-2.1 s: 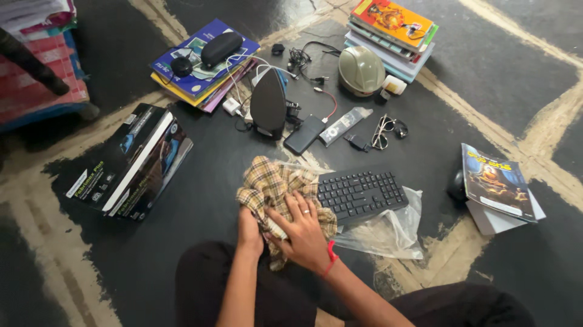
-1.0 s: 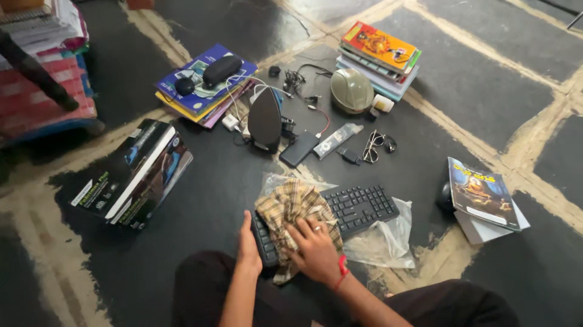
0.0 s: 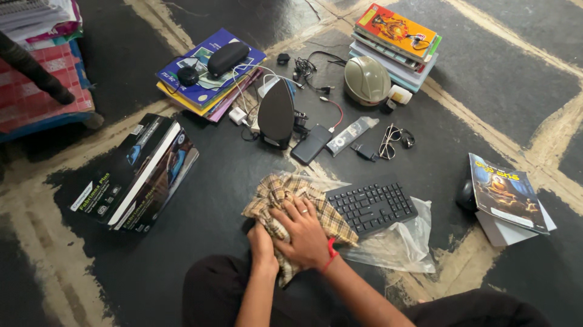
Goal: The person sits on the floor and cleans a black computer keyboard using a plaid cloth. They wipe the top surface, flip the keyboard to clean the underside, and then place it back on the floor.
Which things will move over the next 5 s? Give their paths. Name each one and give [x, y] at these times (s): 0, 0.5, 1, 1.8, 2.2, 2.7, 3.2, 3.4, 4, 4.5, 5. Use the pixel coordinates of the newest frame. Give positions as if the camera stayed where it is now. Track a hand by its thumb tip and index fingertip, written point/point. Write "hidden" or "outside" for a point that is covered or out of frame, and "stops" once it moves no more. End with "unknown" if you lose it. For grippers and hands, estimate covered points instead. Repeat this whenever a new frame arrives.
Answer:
black computer keyboard: [335, 220] [334, 213] [339, 219] [337, 216] [339, 221] [335, 217] [336, 214] [337, 215] [340, 211] [351, 216] [342, 211]
beige plaid cloth: [296, 214] [385, 186] [344, 203] [301, 217] [345, 208] [359, 201] [337, 201] [383, 193] [413, 193] [435, 210] [420, 211]
left hand: [258, 215]/[271, 211] [262, 212]/[275, 215] [261, 213]/[274, 211] [254, 209]/[271, 204] [253, 210]/[274, 208] [254, 207]/[270, 209] [260, 209]/[272, 213] [261, 210]/[270, 216] [253, 205]/[264, 205] [253, 203]/[265, 203] [262, 208]/[277, 195]
right hand: [271, 239]/[272, 208] [363, 189]/[377, 176] [313, 213]/[324, 194] [282, 246]/[284, 219] [325, 221]/[334, 202] [334, 213]/[346, 194] [317, 216]/[326, 196] [363, 193]/[381, 182] [422, 176]/[425, 177] [442, 187]/[433, 193] [429, 183]/[428, 194]

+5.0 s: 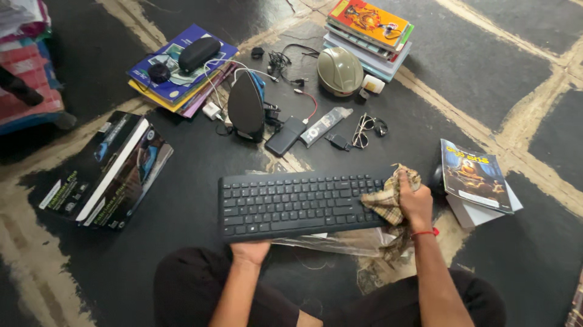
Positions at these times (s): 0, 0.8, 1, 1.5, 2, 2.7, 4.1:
black computer keyboard: [317, 206] [289, 223] [286, 222] [305, 231] [294, 227] [298, 216] [273, 210]
beige plaid cloth: [394, 202] [363, 195] [361, 192] [290, 229] [326, 197] [325, 214] [293, 204]
left hand: [235, 208]/[250, 194] [256, 209]/[277, 186] [257, 210]/[278, 187] [261, 238]/[284, 219] [265, 214]/[280, 198] [262, 211]/[283, 201] [237, 214]/[265, 191]
right hand: [401, 173]/[403, 184] [348, 199]/[361, 180] [324, 207]/[335, 182] [254, 296]/[232, 265] [316, 256]/[297, 210] [334, 229]/[333, 211] [297, 237]/[308, 221]

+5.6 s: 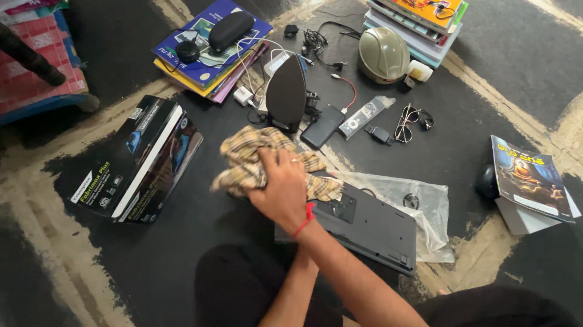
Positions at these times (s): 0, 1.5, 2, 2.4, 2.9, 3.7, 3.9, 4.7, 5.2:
black computer keyboard: [323, 207] [296, 196] [306, 209] [288, 203] [284, 196] [299, 198] [309, 204] [304, 201] [305, 199]
beige plaid cloth: [269, 165] [373, 182] [385, 179] [372, 186] [435, 193] [363, 215] [349, 209] [318, 226] [280, 200]
left hand: [292, 214]/[311, 198] [251, 201]/[276, 177] [300, 209]/[319, 200] [283, 202]/[304, 188] [277, 195]/[294, 182] [286, 204]/[309, 191] [290, 209]/[320, 195] [282, 220]/[309, 203] [287, 217]/[312, 200]
right hand: [247, 185]/[261, 149] [382, 196]/[389, 193] [393, 188]/[394, 179] [388, 209]/[395, 188] [441, 200]/[461, 183] [365, 225]/[349, 201] [370, 215]/[367, 195] [297, 263]/[293, 214] [275, 234]/[264, 195]

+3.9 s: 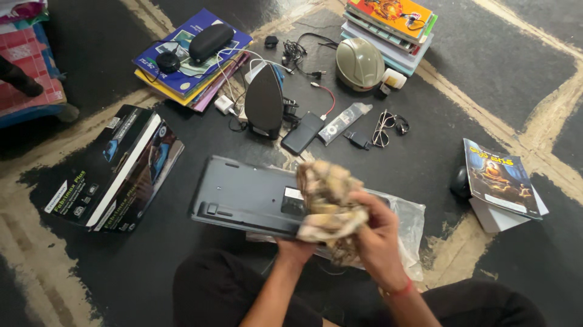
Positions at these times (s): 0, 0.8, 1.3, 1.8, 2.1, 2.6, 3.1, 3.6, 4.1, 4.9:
black computer keyboard: [295, 205] [291, 202] [292, 201] [286, 199] [289, 201] [297, 214] [295, 215] [295, 213] [289, 204] [297, 221]
beige plaid cloth: [330, 207] [300, 224] [264, 200] [330, 227] [347, 212] [355, 196] [289, 215] [290, 209] [257, 222] [343, 217]
left hand: [277, 210]/[306, 196] [269, 221]/[295, 205] [274, 219]/[298, 201] [266, 212]/[293, 192] [273, 201]/[298, 182] [282, 194]/[299, 173] [270, 217]/[282, 195] [274, 208]/[285, 187] [265, 222]/[278, 204] [287, 202]/[306, 189]
right hand: [350, 213]/[346, 194] [281, 261]/[276, 213] [259, 234]/[248, 195] [328, 256]/[326, 213] [345, 239]/[330, 212] [364, 223]/[339, 202] [285, 259]/[271, 215] [290, 217]/[296, 185] [254, 246]/[255, 216] [350, 232]/[354, 194]

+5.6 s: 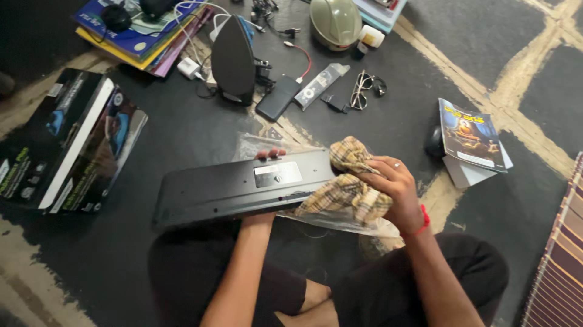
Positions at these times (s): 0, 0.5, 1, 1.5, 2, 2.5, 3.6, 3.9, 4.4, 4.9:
black computer keyboard: [269, 186] [274, 166] [294, 186] [301, 185] [289, 163] [306, 174] [304, 171] [299, 173] [304, 176] [310, 166]
beige plaid cloth: [351, 185] [359, 184] [288, 189] [253, 179] [337, 188] [342, 174] [358, 177] [338, 173] [339, 170] [248, 180]
left hand: [248, 167]/[265, 155] [225, 189]/[261, 158] [265, 181]/[281, 169] [265, 180]/[277, 158] [256, 173]/[279, 160] [267, 188]/[283, 184] [289, 201]/[294, 203] [288, 200]/[295, 200] [295, 208]/[302, 202] [295, 199]/[299, 181]
right hand: [357, 192]/[359, 172] [372, 185]/[374, 164] [281, 202]/[288, 167] [275, 197]/[272, 150] [360, 189]/[362, 173] [370, 170]/[369, 165] [367, 187]/[375, 156] [328, 199]/[325, 168] [324, 179]/[334, 153] [239, 211]/[227, 183]

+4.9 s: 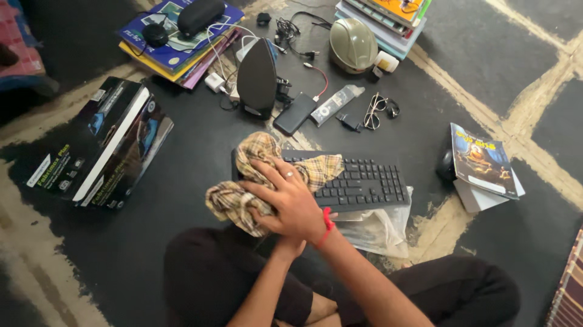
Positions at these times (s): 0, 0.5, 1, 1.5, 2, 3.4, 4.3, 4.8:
black computer keyboard: [319, 180] [299, 168] [306, 173] [300, 176] [304, 180] [330, 189] [330, 184] [323, 182]
beige plaid cloth: [262, 182] [371, 164] [390, 154] [387, 153] [359, 166] [250, 183] [331, 104] [308, 172]
left hand: [302, 209]/[307, 193] [291, 196]/[298, 193] [279, 199]/[286, 192] [283, 201]/[284, 191] [298, 210]/[296, 201] [316, 207]/[320, 202] [324, 213]/[323, 205] [311, 205]/[313, 189]
right hand: [251, 209]/[243, 182] [375, 184]/[382, 160] [400, 165]/[393, 160] [395, 165]/[395, 160] [353, 185]/[356, 163] [256, 167]/[258, 139] [385, 94]/[395, 80] [297, 200]/[301, 169]

